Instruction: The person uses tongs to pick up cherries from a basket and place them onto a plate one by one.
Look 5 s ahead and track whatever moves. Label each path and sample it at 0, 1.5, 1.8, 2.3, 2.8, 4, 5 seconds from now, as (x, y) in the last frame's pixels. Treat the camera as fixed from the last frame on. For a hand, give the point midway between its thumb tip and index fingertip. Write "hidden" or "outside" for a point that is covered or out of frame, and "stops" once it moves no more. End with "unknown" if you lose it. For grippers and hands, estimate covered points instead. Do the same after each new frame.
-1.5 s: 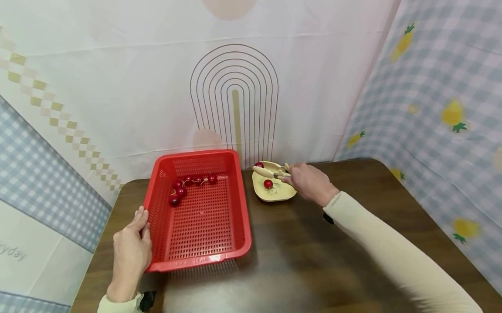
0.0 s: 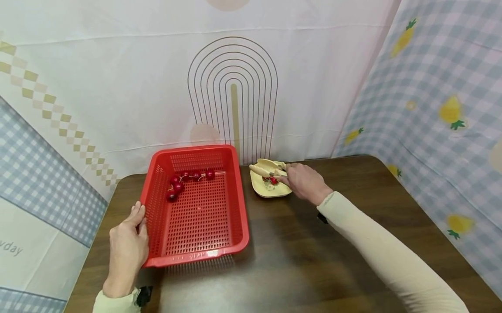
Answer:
cream-yellow tongs: (276, 171) (257, 154) (251, 156) (240, 161) (234, 165) (221, 172) (221, 173)
right hand: (285, 179) (266, 163) (260, 165) (247, 169) (241, 172) (232, 174) (231, 174)

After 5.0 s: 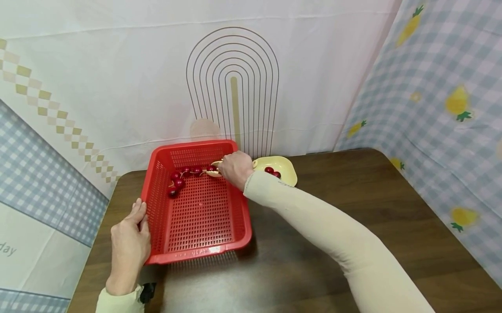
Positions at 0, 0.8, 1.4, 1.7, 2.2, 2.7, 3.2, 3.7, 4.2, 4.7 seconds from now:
cream-yellow tongs: (222, 169) (222, 168) (225, 171) (228, 172) (234, 174) (240, 174) (246, 171) (252, 169) (259, 167) (269, 165)
dark red cherry: (213, 169) (209, 169) (207, 172) (208, 173) (212, 173) (214, 173) (220, 168) (225, 163) (233, 159) (243, 155)
right hand: (232, 170) (235, 171) (239, 172) (240, 175) (246, 179) (251, 180) (257, 178) (263, 173) (272, 174) (279, 173)

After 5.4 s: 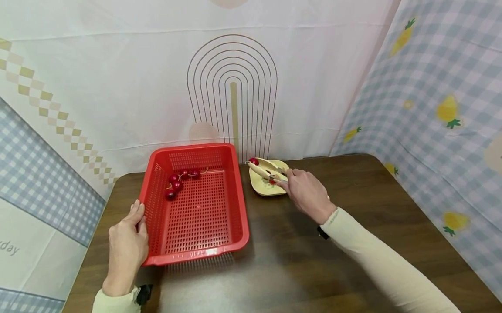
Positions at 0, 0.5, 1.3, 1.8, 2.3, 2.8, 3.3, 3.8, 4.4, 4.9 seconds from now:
cream-yellow tongs: (275, 175) (278, 179) (278, 178) (277, 177) (277, 172) (270, 166) (261, 163) (250, 161) (237, 162) (231, 165)
dark red cherry: (253, 162) (259, 166) (258, 175) stops
right hand: (284, 180) (288, 185) (288, 185) (287, 182) (285, 178) (278, 173) (269, 172) (257, 168) (244, 170) (238, 174)

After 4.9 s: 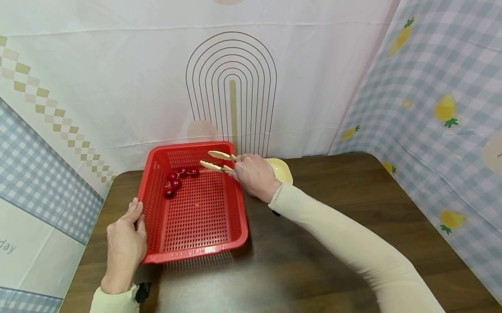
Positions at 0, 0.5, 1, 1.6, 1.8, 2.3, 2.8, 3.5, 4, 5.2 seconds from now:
cream-yellow tongs: (230, 163) (219, 169) (211, 173) (199, 179) (196, 181) (191, 187) (188, 189) (186, 190) (189, 188) (198, 187)
right hand: (237, 172) (226, 176) (220, 181) (208, 187) (205, 189) (201, 195) (200, 195) (199, 194) (203, 192) (209, 191)

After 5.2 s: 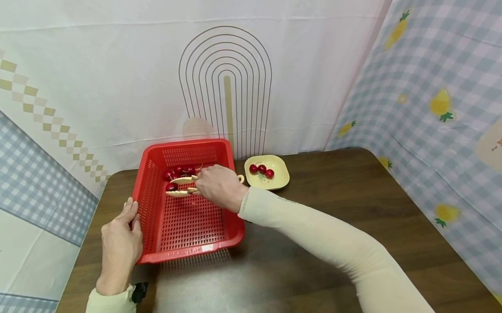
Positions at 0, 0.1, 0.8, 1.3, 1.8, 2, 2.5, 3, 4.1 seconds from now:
cream-yellow tongs: (194, 185) (196, 184) (205, 180) (213, 178) (221, 177) (224, 177) (233, 177) (242, 176) (267, 176)
dark red cherry: (172, 187) (174, 186) (179, 181) (185, 178) (193, 177) (195, 176) (202, 175) (211, 172) (236, 165)
right hand: (204, 190) (206, 189) (215, 186) (224, 182) (231, 182) (235, 181) (244, 184) (252, 183) (277, 182)

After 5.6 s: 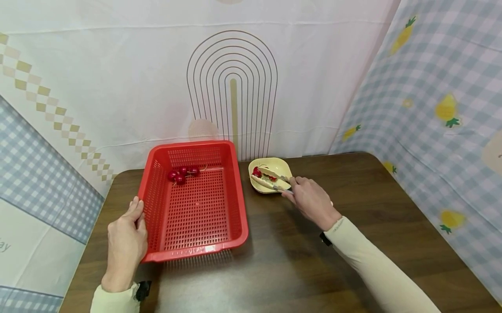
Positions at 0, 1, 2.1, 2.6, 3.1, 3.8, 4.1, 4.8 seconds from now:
cream-yellow tongs: (280, 183) (278, 181) (272, 167) (261, 164) (250, 165) (239, 165) (236, 165) (229, 166)
right hand: (289, 190) (286, 185) (281, 175) (271, 172) (259, 171) (248, 171) (245, 171) (236, 172)

